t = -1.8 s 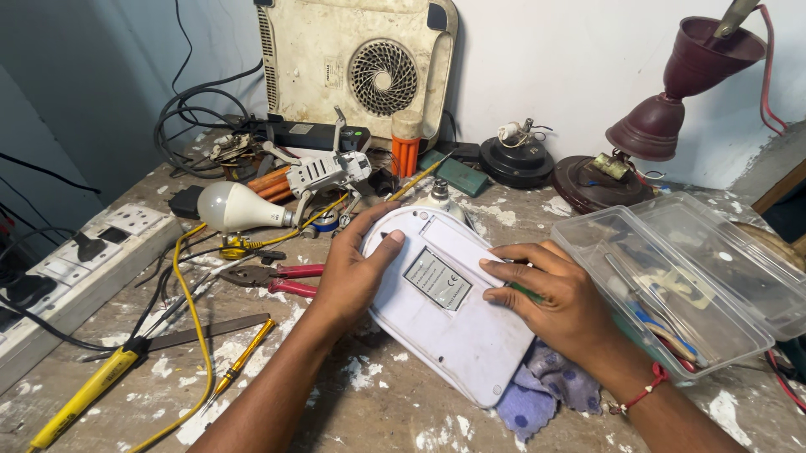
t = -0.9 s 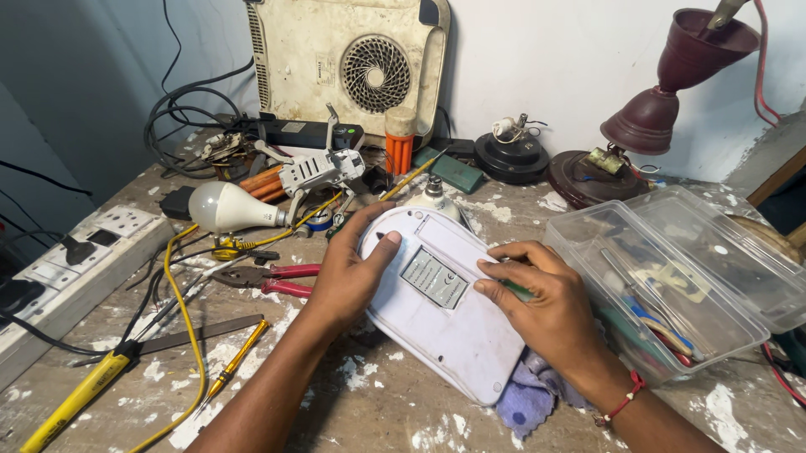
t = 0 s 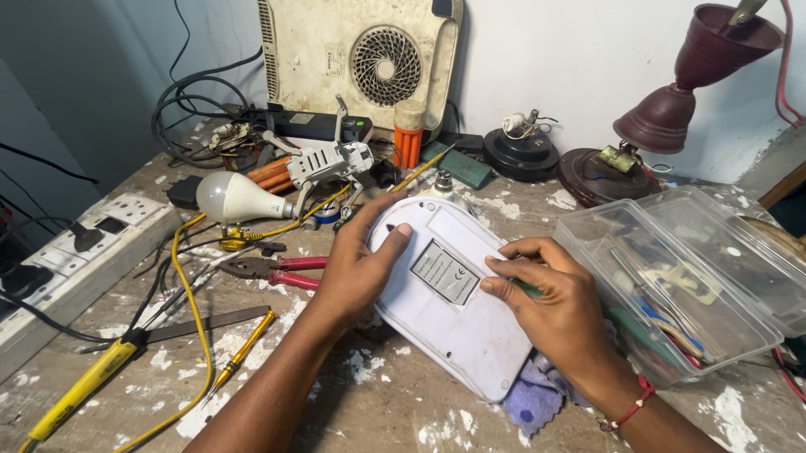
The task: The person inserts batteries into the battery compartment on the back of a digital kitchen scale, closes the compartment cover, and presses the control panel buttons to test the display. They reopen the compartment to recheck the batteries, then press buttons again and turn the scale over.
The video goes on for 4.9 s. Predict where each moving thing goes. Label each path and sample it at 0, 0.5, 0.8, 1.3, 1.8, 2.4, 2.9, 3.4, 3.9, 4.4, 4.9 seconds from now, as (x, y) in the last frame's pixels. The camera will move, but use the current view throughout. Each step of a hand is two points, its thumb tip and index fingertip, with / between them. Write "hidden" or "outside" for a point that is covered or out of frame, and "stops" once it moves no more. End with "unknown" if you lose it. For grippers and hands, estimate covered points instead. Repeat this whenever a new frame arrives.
white digital kitchen scale: (453, 298) (451, 296) (455, 297) (453, 292) (431, 278) (497, 220) (465, 236) (465, 317) (468, 333) (465, 346) (463, 348)
left hand: (410, 229)/(406, 196) (405, 229)/(405, 196) (401, 226)/(403, 195) (389, 219)/(392, 189) (362, 216)/(377, 213) (376, 193)/(394, 234) (351, 186)/(380, 208) (393, 213)/(404, 250) (409, 232)/(395, 258) (418, 249)/(399, 260) (418, 252)/(402, 259)
right hand: (486, 289)/(486, 264) (483, 291)/(479, 265) (508, 263)/(512, 219) (508, 261)/(505, 241) (498, 368)/(479, 256) (628, 205)/(578, 197) (572, 219)/(530, 216) (550, 295)/(538, 313) (514, 352)/(532, 325) (548, 395)/(518, 380) (534, 408)/(519, 391)

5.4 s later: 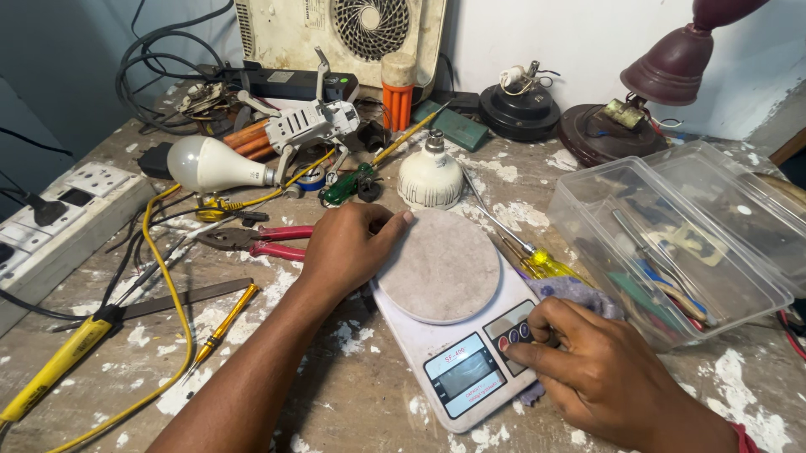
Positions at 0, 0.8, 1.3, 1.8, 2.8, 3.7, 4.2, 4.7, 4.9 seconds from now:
white digital kitchen scale: (457, 316) (456, 317) (456, 316) (457, 318) (470, 289) (505, 268) (530, 250) (508, 270) (494, 259)
left hand: (409, 218)/(390, 228) (410, 218)/(391, 228) (410, 219)/(392, 228) (412, 219)/(392, 227) (395, 191)/(405, 204) (449, 224)/(432, 202) (456, 253)/(431, 169) (402, 198)/(417, 161) (399, 184)/(410, 164)
right hand: (540, 370)/(516, 350) (538, 373)/(516, 351) (548, 355)/(519, 335) (538, 366)/(514, 350) (557, 330)/(516, 293) (593, 260)/(565, 248) (595, 295)/(617, 255) (543, 348)/(537, 341) (529, 338)/(513, 324)

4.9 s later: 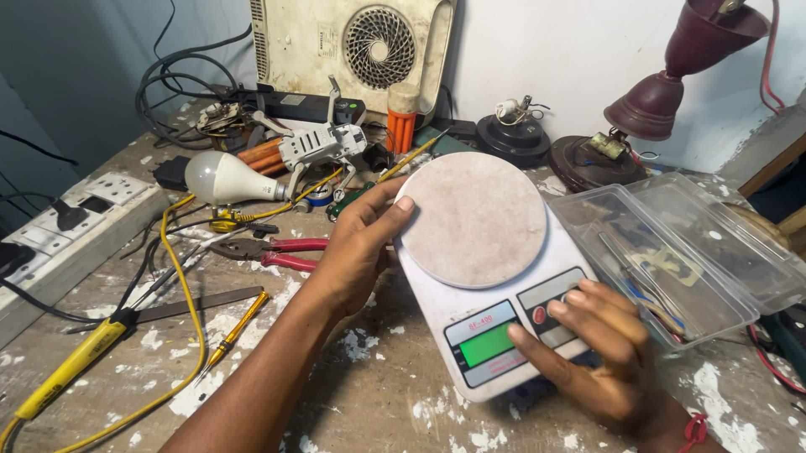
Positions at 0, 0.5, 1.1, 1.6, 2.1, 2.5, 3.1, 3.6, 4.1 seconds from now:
white digital kitchen scale: (494, 274) (472, 285) (491, 309) (492, 311) (494, 325) (494, 342) (492, 349) (489, 352) (489, 356)
left hand: (408, 203)/(417, 186) (420, 217)/(425, 194) (448, 232)/(455, 204) (470, 260)/(454, 204) (467, 264)/(448, 225) (475, 287)/(438, 232) (477, 298)/(439, 237) (473, 299)/(433, 244) (464, 301)/(437, 247)
right hand: (525, 348)/(511, 333) (509, 359)/(509, 274) (515, 290)/(542, 236) (515, 294)/(541, 245) (512, 293)/(527, 261) (503, 302)/(514, 273) (499, 316)/(535, 276) (494, 322)/(501, 273) (492, 338)/(477, 297)

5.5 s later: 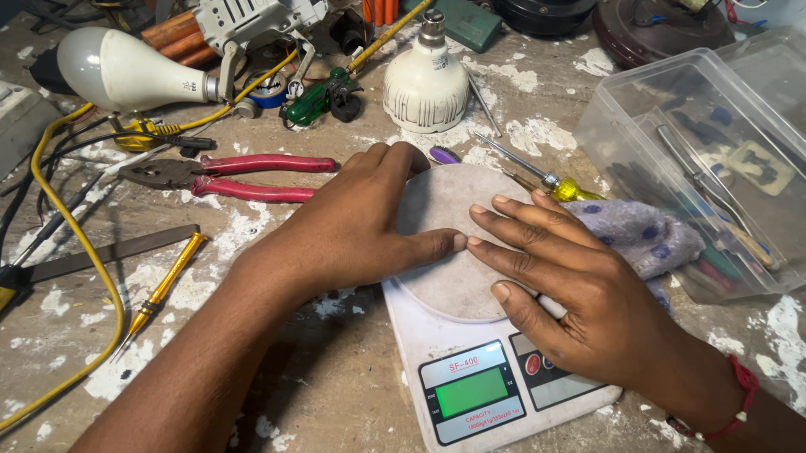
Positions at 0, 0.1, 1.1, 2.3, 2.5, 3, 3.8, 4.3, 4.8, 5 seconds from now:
left hand: (454, 247)/(415, 165) (454, 246)/(418, 166) (486, 258)/(453, 150) (487, 259)/(465, 161) (488, 259)/(464, 160) (488, 257)/(462, 160) (486, 258)/(459, 159) (483, 257)/(458, 160) (479, 251)/(463, 158) (480, 253)/(464, 157)
right hand: (498, 293)/(472, 244) (498, 292)/(472, 244) (599, 350)/(535, 361) (565, 387)/(563, 383) (560, 364)/(557, 374) (549, 394)/(554, 382) (545, 397)/(552, 381) (564, 398)/(563, 384) (542, 393)/(572, 385) (545, 393)/(572, 377)

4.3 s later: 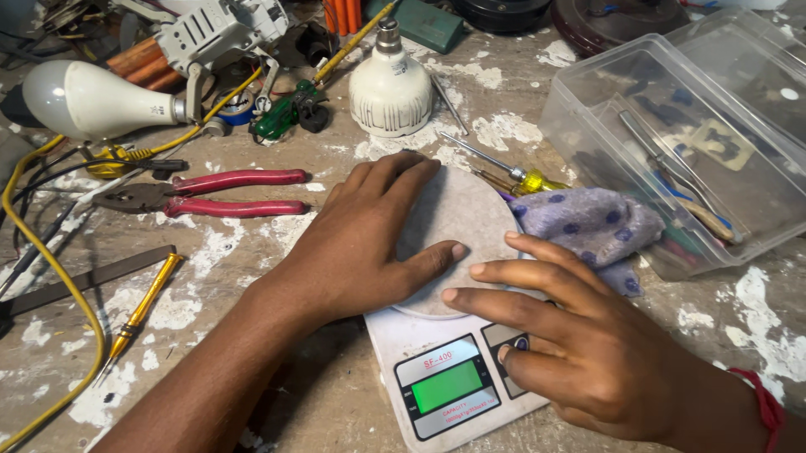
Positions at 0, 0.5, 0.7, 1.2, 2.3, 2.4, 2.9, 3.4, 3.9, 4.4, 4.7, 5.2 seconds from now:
right hand: (538, 385)/(535, 371) (515, 381)/(543, 370) (518, 380)/(542, 363) (540, 294)/(509, 292) (502, 351)/(472, 247) (501, 351)/(471, 251) (506, 348)/(468, 252) (507, 353)/(468, 251) (510, 351)/(465, 248) (512, 354)/(462, 254) stops

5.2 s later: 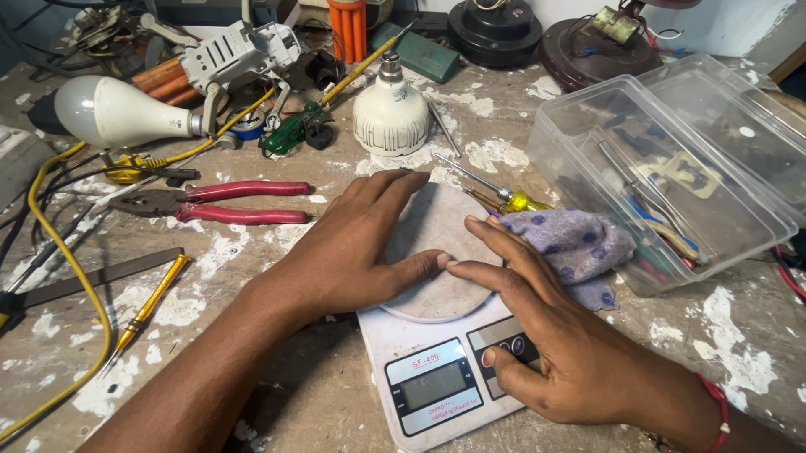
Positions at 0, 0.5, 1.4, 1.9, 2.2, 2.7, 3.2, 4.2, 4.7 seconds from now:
right hand: (494, 360)/(449, 264) (490, 357)/(448, 262) (496, 359)/(449, 263) (491, 357)/(444, 264) (494, 355)/(442, 262) (494, 356)/(445, 261) (492, 355)/(449, 258) (495, 308)/(488, 222) (501, 276)/(498, 213)

